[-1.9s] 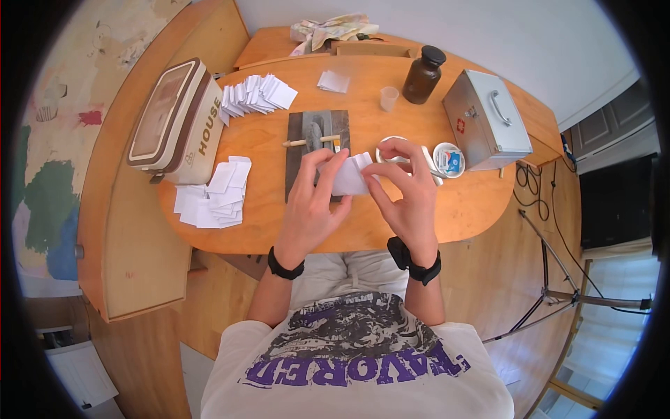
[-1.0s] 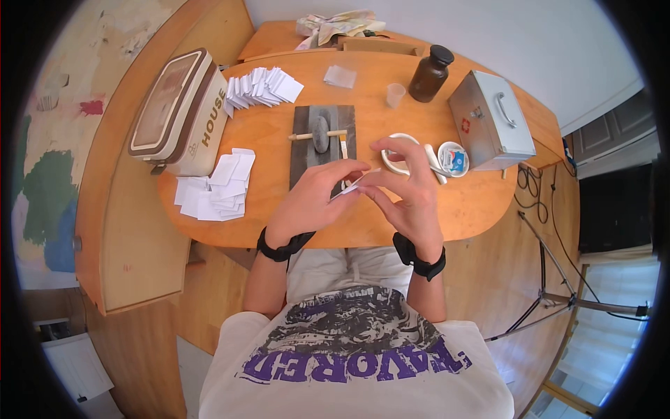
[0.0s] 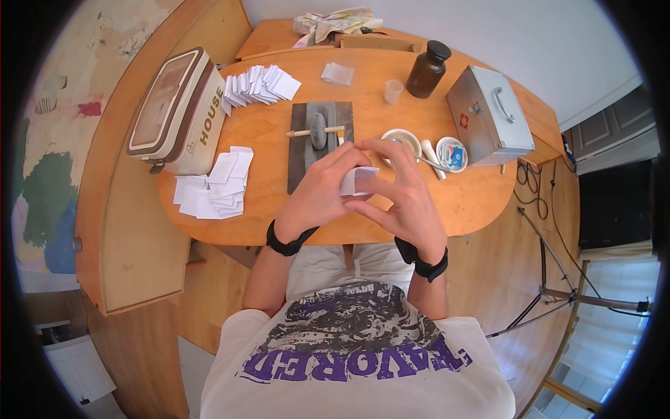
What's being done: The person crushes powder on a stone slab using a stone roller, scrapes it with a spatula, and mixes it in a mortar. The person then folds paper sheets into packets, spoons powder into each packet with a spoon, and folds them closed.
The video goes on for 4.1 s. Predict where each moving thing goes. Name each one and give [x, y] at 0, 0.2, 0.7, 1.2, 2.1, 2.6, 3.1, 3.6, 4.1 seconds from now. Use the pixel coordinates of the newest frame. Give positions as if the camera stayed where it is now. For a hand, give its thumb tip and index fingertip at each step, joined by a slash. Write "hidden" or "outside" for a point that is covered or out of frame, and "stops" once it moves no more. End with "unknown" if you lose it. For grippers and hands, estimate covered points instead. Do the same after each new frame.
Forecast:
white paper packet: [357, 181] [365, 173] [362, 153] [371, 136] [371, 140] stops
metal spoon: [421, 159] [421, 159] [421, 159] [419, 157] [420, 142] [421, 147] [434, 128] [397, 138] [391, 144]
left hand: [365, 193]/[367, 168] [378, 187]/[375, 157] [367, 174]/[364, 137] [380, 160]/[376, 127] [380, 165]/[375, 128] [379, 165]/[375, 130] [382, 163]/[372, 129] [382, 158]/[368, 128] [386, 162]/[370, 128]
right hand: [358, 203]/[364, 186] [354, 195]/[366, 182] [417, 158]/[426, 144] [442, 166]/[446, 168] [429, 146]/[430, 141] [438, 144]/[434, 144] [467, 133]/[457, 131] [413, 147]/[414, 139] [401, 156]/[399, 143]

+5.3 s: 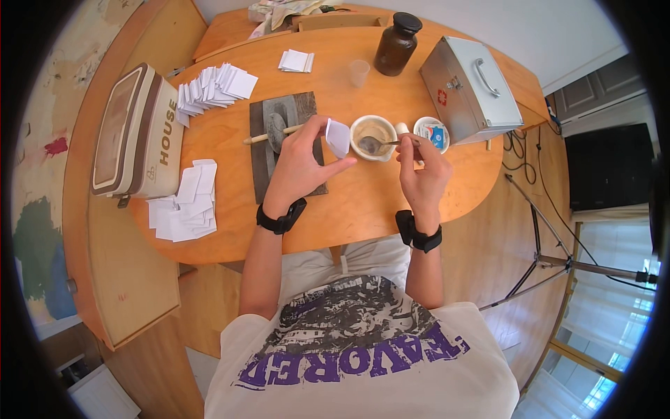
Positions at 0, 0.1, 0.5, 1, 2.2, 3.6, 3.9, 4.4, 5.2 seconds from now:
metal spoon: [390, 144] [390, 144] [402, 136] [385, 136] [382, 141] [400, 125] [374, 140] [357, 150] [393, 142]
right hand: [405, 139]/[403, 138] [406, 139]/[404, 137] [429, 132]/[421, 132] [405, 138]/[406, 134] [401, 148]/[402, 141] [438, 125]/[426, 122] [395, 145]/[397, 139] [374, 158]/[371, 150] [410, 139]/[408, 136]

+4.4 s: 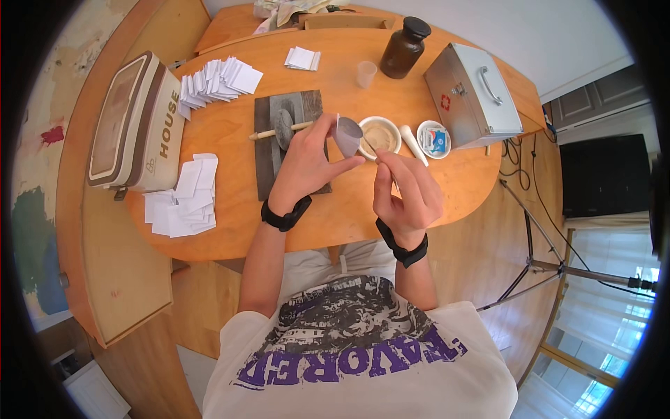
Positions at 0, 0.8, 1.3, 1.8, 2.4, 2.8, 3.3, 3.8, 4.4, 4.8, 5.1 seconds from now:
metal spoon: [371, 150] [400, 144] [404, 143] [402, 134] [407, 135] [401, 141] [398, 142] [409, 135] [407, 133] [396, 138] [394, 139]
right hand: [387, 158]/[385, 151] [417, 141]/[415, 139] [428, 139]/[420, 139] [430, 141]/[426, 136] [429, 143]/[428, 138] [416, 141]/[415, 137] [417, 139]/[412, 136] [442, 144]/[435, 136] [435, 139]/[431, 131] [410, 138]/[408, 135] [409, 138]/[407, 136]

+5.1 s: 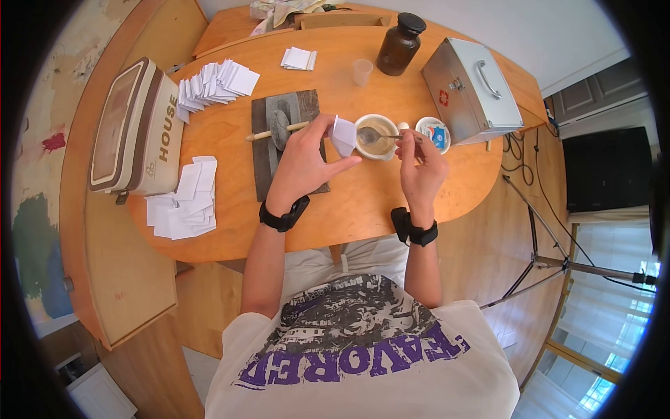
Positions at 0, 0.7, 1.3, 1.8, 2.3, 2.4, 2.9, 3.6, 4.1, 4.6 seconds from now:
metal spoon: [390, 136] [395, 135] [382, 141] [405, 132] [391, 140] [391, 140] [404, 136] [383, 144] [411, 135] [405, 146]
right hand: [406, 135]/[404, 132] [426, 141]/[421, 134] [399, 153]/[401, 146] [428, 142]/[427, 132] [403, 140]/[403, 137] [402, 139]/[402, 136] [431, 132]/[422, 132] [401, 156]/[403, 148] [432, 141]/[431, 134] [417, 145]/[417, 142]

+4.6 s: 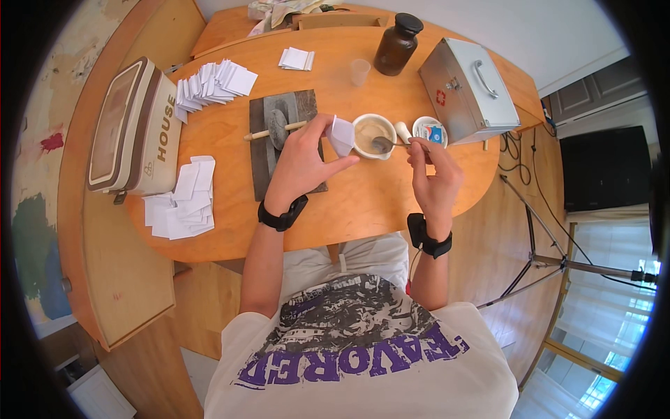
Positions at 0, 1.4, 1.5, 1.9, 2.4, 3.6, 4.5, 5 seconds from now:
metal spoon: [402, 145] [373, 139] [370, 141] [399, 129] [388, 142] [390, 137] [390, 139] [407, 129]
right hand: [414, 144]/[414, 141] [389, 150]/[395, 143] [391, 149]/[391, 140] [424, 135]/[420, 128] [406, 141]/[403, 137] [413, 147]/[410, 141] [411, 136]/[404, 134] [443, 129]/[430, 126]

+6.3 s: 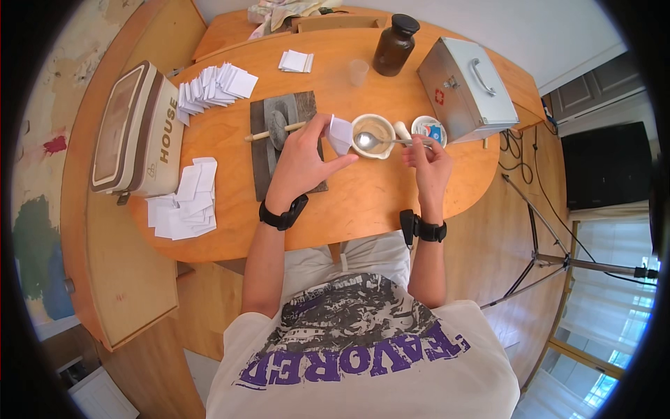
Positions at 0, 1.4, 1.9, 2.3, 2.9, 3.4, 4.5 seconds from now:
white paper packet: [339, 135] [326, 168] [327, 171] [328, 172] [333, 189] [201, 107] [202, 96]
metal spoon: [394, 141] [395, 179] stops
left hand: [355, 159]/[333, 125] [298, 152]/[304, 143] [310, 156]/[314, 147] [312, 156]/[315, 148] [317, 173]/[322, 164] [202, 102]/[202, 99] [208, 105]/[199, 105]
right hand: [417, 137]/[411, 137] [326, 144]/[324, 145] [334, 147]/[333, 147] [336, 155]/[333, 152] [336, 166]/[333, 162] [380, 140]/[373, 129] [378, 154]/[371, 149]

